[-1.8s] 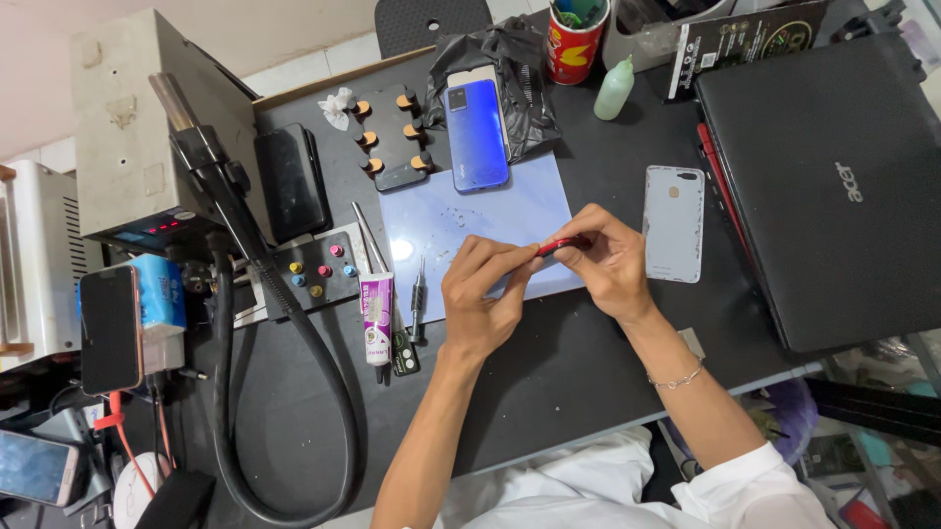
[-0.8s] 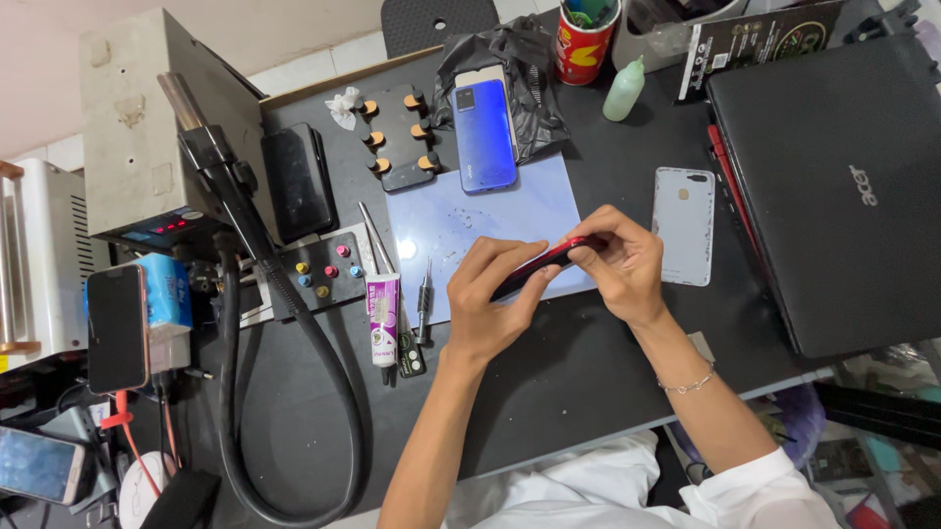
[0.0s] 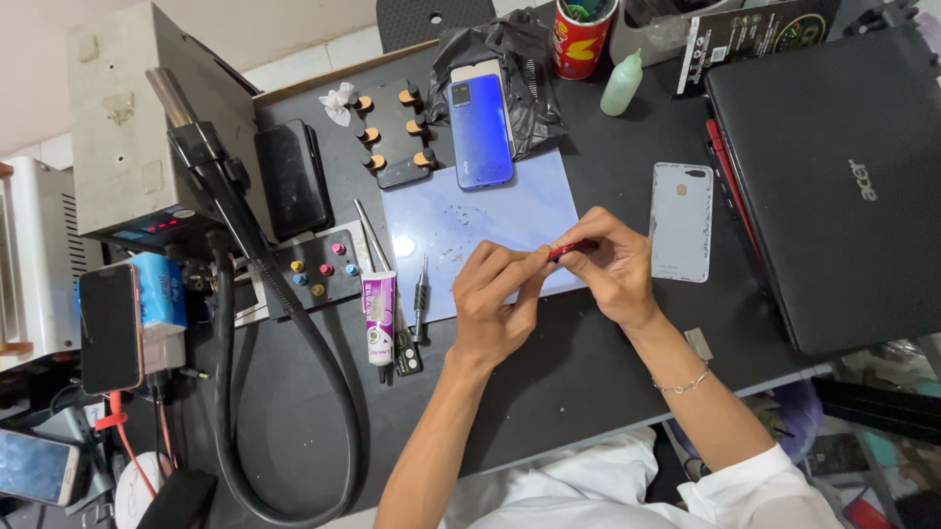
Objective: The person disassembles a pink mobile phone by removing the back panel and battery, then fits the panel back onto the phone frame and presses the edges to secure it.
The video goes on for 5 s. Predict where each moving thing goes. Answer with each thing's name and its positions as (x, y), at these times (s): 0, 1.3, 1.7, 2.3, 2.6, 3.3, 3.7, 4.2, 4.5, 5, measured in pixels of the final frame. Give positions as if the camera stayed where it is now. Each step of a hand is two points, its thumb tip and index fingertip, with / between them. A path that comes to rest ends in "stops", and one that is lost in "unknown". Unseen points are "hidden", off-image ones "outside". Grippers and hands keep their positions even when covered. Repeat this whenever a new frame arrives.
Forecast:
pink-framed mobile phone: (540, 263) (534, 262) (530, 264) (528, 265) (528, 265) (524, 263) (522, 264) (517, 261) (515, 262) (522, 266)
left hand: (545, 265)/(545, 247) (538, 267)/(535, 254) (534, 264)/(531, 252) (534, 264)/(528, 253) (536, 265)/(530, 254) (527, 263)/(524, 251) (527, 270)/(526, 264) (522, 264)/(518, 256) (525, 267)/(524, 257) (536, 274)/(527, 239)
right hand: (559, 256)/(562, 242) (564, 251)/(567, 239) (560, 249)/(564, 233) (565, 246)/(569, 235) (584, 232)/(581, 229) (550, 264)/(548, 236) (551, 269)/(548, 249) (612, 200)/(604, 211) (563, 263)/(563, 215) (560, 261)/(558, 248)

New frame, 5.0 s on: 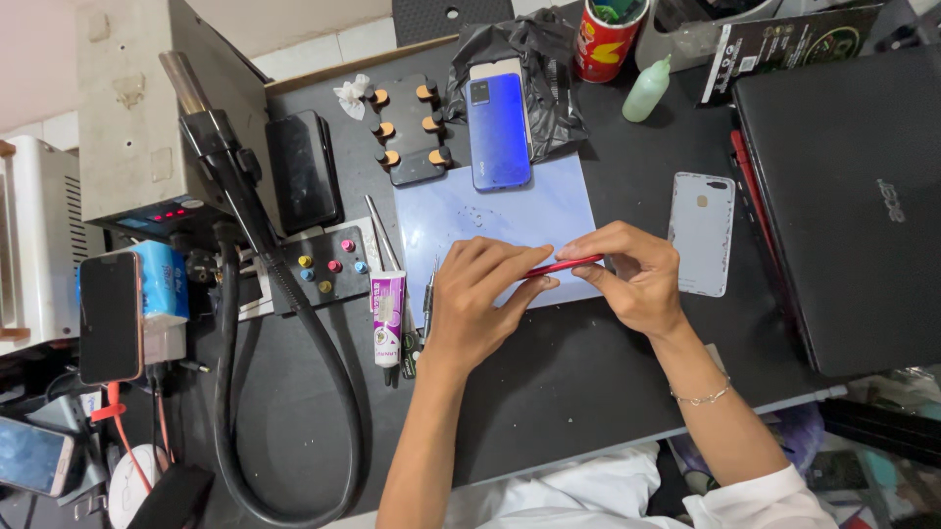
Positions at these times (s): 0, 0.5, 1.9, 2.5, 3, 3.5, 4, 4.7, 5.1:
pink-framed mobile phone: (538, 272) (546, 262) (546, 263) (559, 252) (566, 249) (566, 248) (559, 256) (561, 248) (550, 258)
left hand: (554, 281)/(548, 245) (484, 249)/(475, 259) (533, 268)/(533, 257) (474, 237)/(466, 232) (447, 234)/(453, 258) (509, 256)/(503, 241) (527, 267)/(516, 237) (509, 257)/(503, 240) (500, 252)/(491, 241)
right hand: (575, 267)/(576, 255) (588, 257)/(595, 244) (569, 269)/(571, 250) (586, 253)/(592, 241) (596, 251)/(602, 241) (597, 249)/(603, 240) (576, 262)/(573, 244) (596, 253)/(601, 234) (604, 260)/(574, 244)

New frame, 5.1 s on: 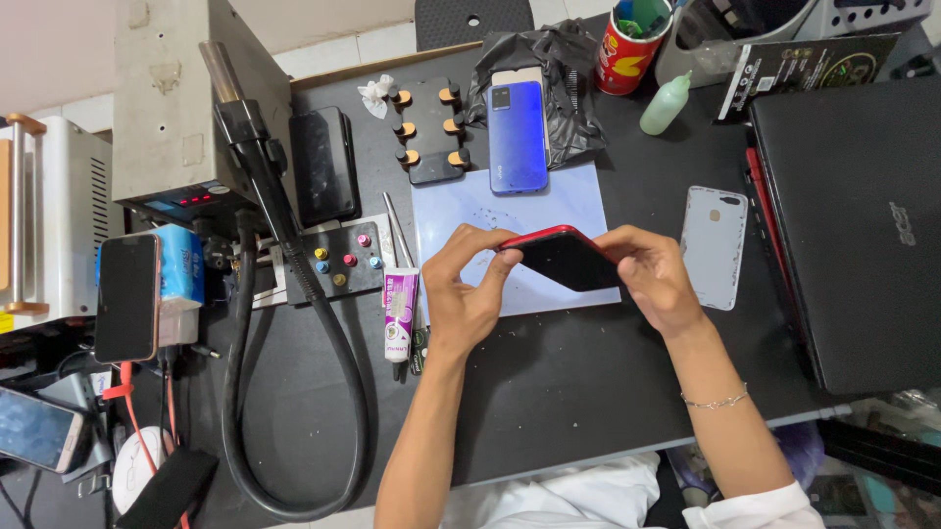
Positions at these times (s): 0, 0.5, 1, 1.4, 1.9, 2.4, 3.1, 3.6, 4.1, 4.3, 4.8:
pink-framed mobile phone: (566, 259) (577, 281) (574, 272) (575, 254) (556, 262) stops
left hand: (518, 250)/(510, 238) (516, 253)/(516, 241) (486, 223)/(499, 202) (542, 257)/(497, 194) (515, 233)/(504, 220) (459, 211)/(480, 215) (540, 246)/(511, 214) (534, 262)/(516, 212) (535, 263)/(516, 216) (543, 253)/(504, 219) (542, 256)/(506, 216)
right hand: (619, 263)/(590, 247) (580, 288)/(553, 296) (576, 278)/(553, 293) (583, 262)/(554, 281) (587, 260)/(532, 279) (597, 240)/(532, 256) (595, 239)/(535, 263) stops

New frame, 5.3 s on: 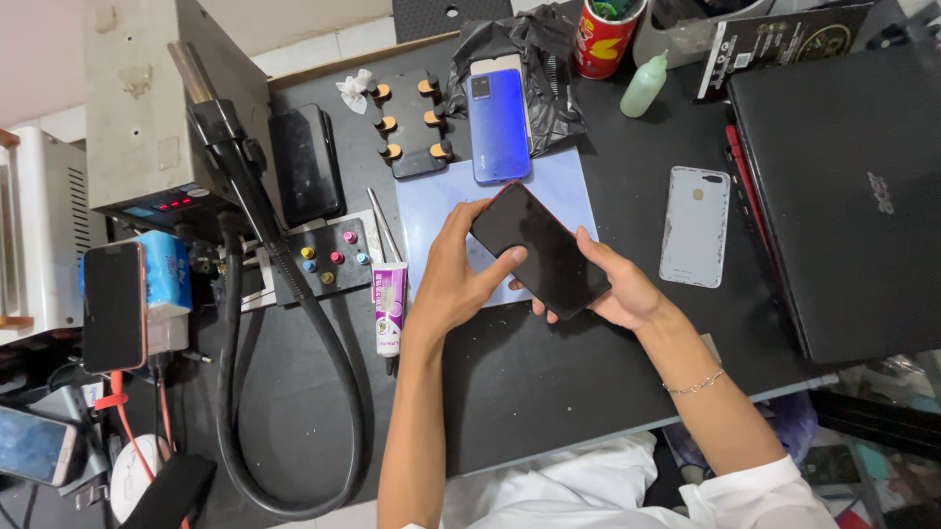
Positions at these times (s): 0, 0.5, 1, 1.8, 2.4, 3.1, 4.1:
left hand: (522, 252)/(497, 206) (510, 219)/(485, 217) (510, 221)/(481, 216) (515, 236)/(498, 190) (513, 241)/(496, 194) (512, 248)/(491, 192) (463, 214)/(468, 189)
right hand: (583, 227)/(529, 246) (572, 237)/(519, 263) (571, 235)/(519, 263) (585, 225)/(527, 238) (587, 226)/(529, 244) (584, 225)/(531, 255) (576, 235)/(517, 252)

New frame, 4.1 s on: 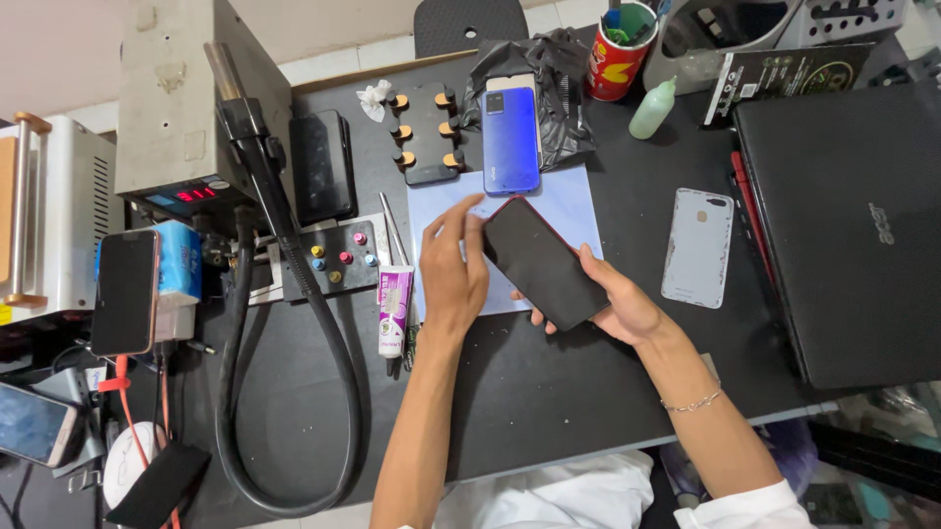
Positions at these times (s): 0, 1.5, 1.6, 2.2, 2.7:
pink-framed mobile phone: (544, 263) (572, 242) (576, 239) (564, 260) (560, 260)
left hand: (475, 218)/(481, 194) (532, 252)/(540, 247) (515, 242)/(517, 268) (474, 226)/(473, 237) (508, 238)/(507, 247)
right hand: (583, 243)/(525, 258) (594, 248)/(590, 241) (599, 246)/(594, 239) (586, 261)/(583, 252) (581, 264)/(588, 260)

